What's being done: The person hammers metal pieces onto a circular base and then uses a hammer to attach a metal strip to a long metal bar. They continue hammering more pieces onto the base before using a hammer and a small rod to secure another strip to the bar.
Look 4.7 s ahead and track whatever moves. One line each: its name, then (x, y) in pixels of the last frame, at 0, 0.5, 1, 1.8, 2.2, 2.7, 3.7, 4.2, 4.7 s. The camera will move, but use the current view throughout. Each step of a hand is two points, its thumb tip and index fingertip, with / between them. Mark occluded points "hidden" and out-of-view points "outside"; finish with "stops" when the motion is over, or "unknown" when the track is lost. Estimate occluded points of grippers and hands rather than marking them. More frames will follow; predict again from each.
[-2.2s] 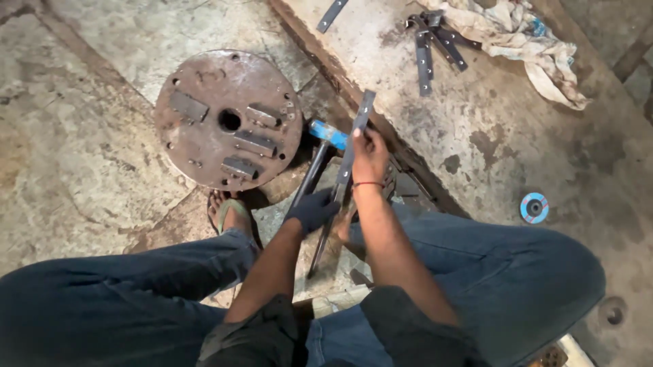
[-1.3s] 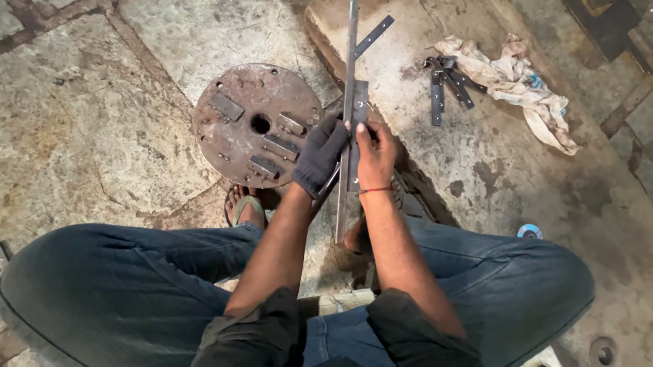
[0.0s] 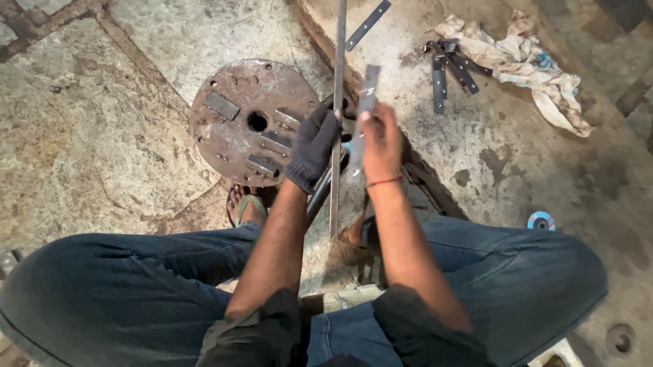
flat metal strip with holes: (363, 124) (348, 127) (347, 129) (344, 126) (352, 114) (350, 123) (354, 119) (354, 121) (354, 136)
right hand: (363, 114)/(365, 110) (350, 117)/(357, 102) (349, 117)/(355, 102) (346, 117)/(348, 100) (348, 118)/(349, 104) (361, 115)/(350, 118) (358, 110)/(345, 113) (360, 112)/(346, 115) (356, 120)/(355, 114)

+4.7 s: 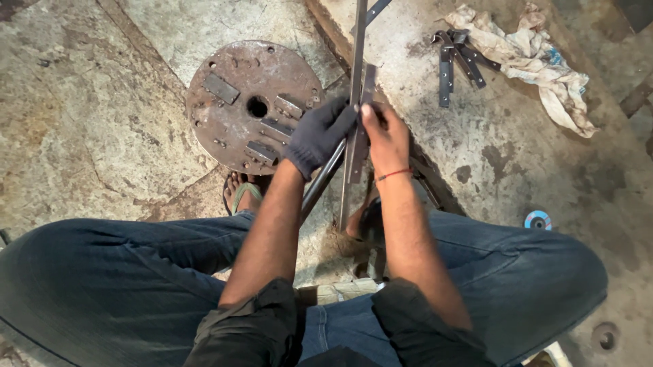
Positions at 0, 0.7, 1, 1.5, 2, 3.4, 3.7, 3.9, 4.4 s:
flat metal strip with holes: (362, 124) (356, 160) (361, 161) (349, 142) (363, 105) (388, 115) (388, 116) stops
long square metal bar: (353, 112) (335, 229) (351, 227) stops
blue-headed hammer: (331, 165) (331, 165) (331, 165) (331, 165) (336, 188) (409, 110) (430, 68) (415, 106) (418, 98)
left hand: (355, 109)/(355, 104) (338, 204)/(329, 201) (334, 186)/(330, 174) (332, 162)/(330, 154) (351, 119)/(347, 112) (368, 125)/(365, 128) (368, 127)/(365, 133) stops
right hand: (365, 108)/(363, 102) (362, 151)/(370, 151) (368, 157)/(372, 159) (347, 181)/(354, 179) (331, 195)/(329, 199) (397, 142)/(407, 149) (413, 120)/(422, 129) (402, 141)/(414, 148) (405, 134)/(414, 142)

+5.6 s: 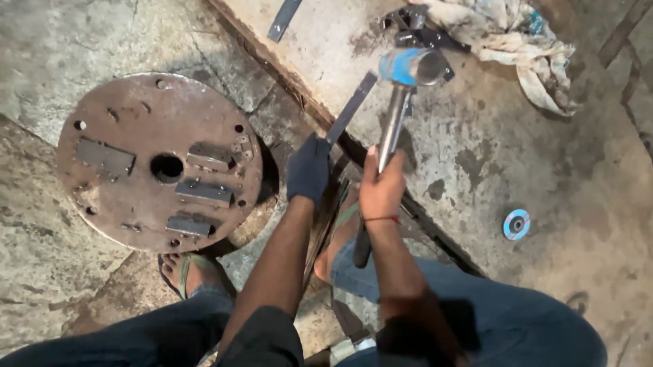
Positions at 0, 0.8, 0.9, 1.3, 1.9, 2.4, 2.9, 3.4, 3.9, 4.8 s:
blue-headed hammer: (391, 131) (395, 160) (396, 158) (386, 142) (385, 142) (392, 141) (404, 132) (390, 145) (404, 139) (383, 143)
left hand: (325, 140)/(323, 145) (328, 137)/(327, 144) (327, 137)/(328, 146) (331, 135)/(327, 145) (329, 140)/(326, 149) (328, 147)/(329, 158) (329, 146)/(333, 155) (326, 149)/(332, 162) (329, 146)/(334, 151) (327, 141)/(325, 140)
right hand: (369, 150)/(382, 157) (377, 172)/(378, 182) (378, 171)/(382, 179) (372, 156)/(389, 157) (371, 160)/(384, 162) (375, 156)/(382, 158) (386, 147)/(390, 155) (376, 148)/(377, 160) (386, 152)/(389, 162) (369, 152)/(382, 154)

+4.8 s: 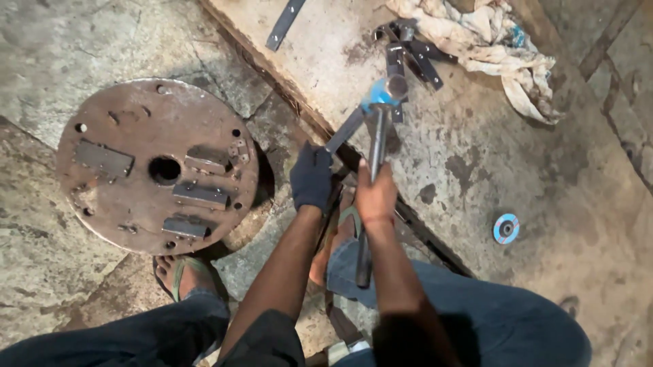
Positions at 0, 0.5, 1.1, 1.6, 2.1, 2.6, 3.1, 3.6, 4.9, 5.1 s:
flat metal strip with holes: (344, 133) (344, 128) (344, 135) (340, 130) (339, 131) (340, 132) (339, 133) (295, 103) (353, 136) (356, 128)
blue-headed hammer: (377, 153) (371, 165) (397, 143) (388, 164) (413, 140) (401, 144) (393, 144) (348, 184) (287, 269) (287, 269)
left hand: (323, 150)/(321, 150) (327, 146)/(322, 145) (322, 162)/(314, 156) (316, 157)/(320, 169) (310, 155)/(307, 144) (313, 157)/(311, 150) (314, 160)/(310, 154) (283, 131)/(272, 118) (316, 222)/(295, 209) (315, 225)/(291, 208)
right hand: (363, 161)/(376, 164) (357, 174)/(364, 183) (372, 153)/(380, 160) (370, 159)/(373, 174) (384, 155)/(390, 158) (373, 157)/(382, 163) (366, 151)/(374, 162) (329, 172)/(331, 180) (346, 149)/(337, 139) (350, 140)/(338, 123)

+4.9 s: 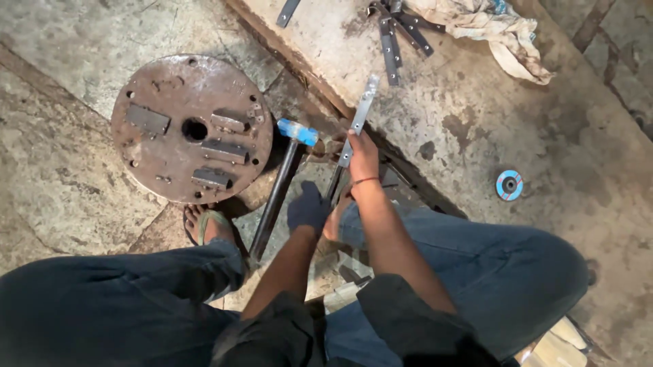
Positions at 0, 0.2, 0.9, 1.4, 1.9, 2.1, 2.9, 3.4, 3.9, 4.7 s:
flat metal strip with holes: (358, 120) (358, 106) (361, 95) (335, 105) (318, 117) (319, 116) (323, 115) (327, 113) (323, 117) (318, 122)
long square metal bar: (329, 201) (322, 202) (334, 196) (296, 172) (294, 177) (298, 174) (302, 180) (302, 187) (302, 182) (297, 184)
left hand: (329, 201)/(310, 191) (328, 206)/(307, 192) (335, 184)/(330, 174) (289, 91)/(289, 65) (296, 92)/(295, 63) (297, 90)/(296, 65) (298, 88)/(299, 65) (302, 94)/(301, 67) (301, 91)/(299, 65) (293, 90)/(294, 64)
right hand: (352, 131)/(344, 125) (352, 115)/(343, 105) (358, 101)/(349, 108) (336, 109)/(336, 95) (320, 120)/(319, 107) (319, 121)/(318, 106) (330, 114)/(323, 92) (334, 113)/(328, 91) (329, 115)/(319, 91) (320, 114)/(326, 83)

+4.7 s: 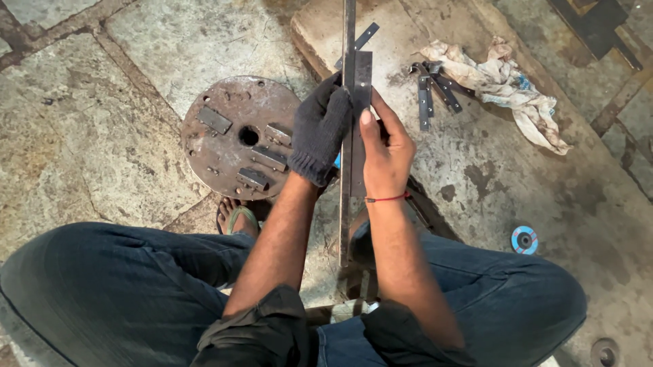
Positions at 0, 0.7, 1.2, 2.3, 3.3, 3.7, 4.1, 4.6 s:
flat metal strip with holes: (360, 123) (358, 122) (365, 120) (358, 119) (360, 119) (362, 128) (355, 144) (305, 164)
long square metal bar: (347, 131) (344, 131) (344, 131) (346, 132) (345, 134) (342, 141) (339, 217) (318, 243)
left hand: (345, 90)/(349, 72) (342, 90)/(343, 72) (339, 90)/(340, 72) (344, 88)/(343, 71) (343, 87)/(343, 72) (340, 120)/(338, 113) (337, 214)/(333, 217) (281, 206)/(280, 207)
right hand: (364, 115)/(373, 92) (361, 119)/(372, 91) (349, 124)/(368, 92) (365, 121)/(357, 105) (365, 119)/(358, 102) (361, 125)/(359, 119) (350, 147)/(352, 144) (300, 158)/(309, 157)

